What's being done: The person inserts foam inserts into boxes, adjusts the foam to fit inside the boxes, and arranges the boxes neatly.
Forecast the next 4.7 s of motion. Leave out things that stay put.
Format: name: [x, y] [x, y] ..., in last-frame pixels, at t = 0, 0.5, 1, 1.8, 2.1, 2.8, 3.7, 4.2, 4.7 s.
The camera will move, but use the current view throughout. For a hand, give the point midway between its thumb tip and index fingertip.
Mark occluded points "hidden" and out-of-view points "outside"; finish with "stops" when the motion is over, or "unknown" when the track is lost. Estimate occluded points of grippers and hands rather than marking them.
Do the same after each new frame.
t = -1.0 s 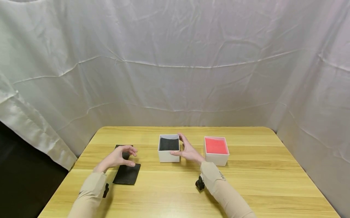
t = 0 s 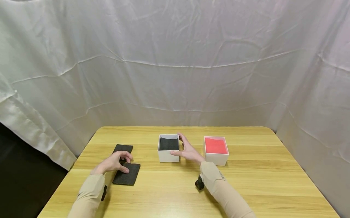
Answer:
black square foam pad: [127, 174] [127, 173] [134, 165] [144, 151] [149, 148] [159, 141] [167, 139] [168, 140] [169, 142]
left hand: [132, 166] [132, 163] [134, 157] [143, 144] [147, 142] [156, 138] [163, 133] [165, 133] [166, 135]

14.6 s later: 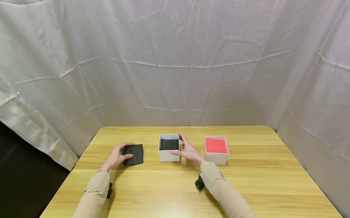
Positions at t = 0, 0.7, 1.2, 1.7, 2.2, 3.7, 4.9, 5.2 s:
black square foam pad: [133, 154] [140, 147] [145, 143] [149, 140] [157, 138] [169, 141] stops
left hand: [135, 150] [138, 143] [143, 138] [145, 135] [153, 133] [166, 134] [168, 140] [170, 141]

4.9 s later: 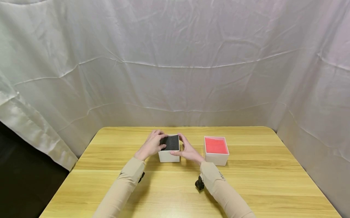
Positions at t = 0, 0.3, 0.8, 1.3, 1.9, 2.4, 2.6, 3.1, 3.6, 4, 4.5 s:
left hand: [168, 141] [170, 142] [171, 144] [173, 144] [175, 145] [177, 145] [177, 145] [172, 144] [171, 146] [174, 145] [176, 145]

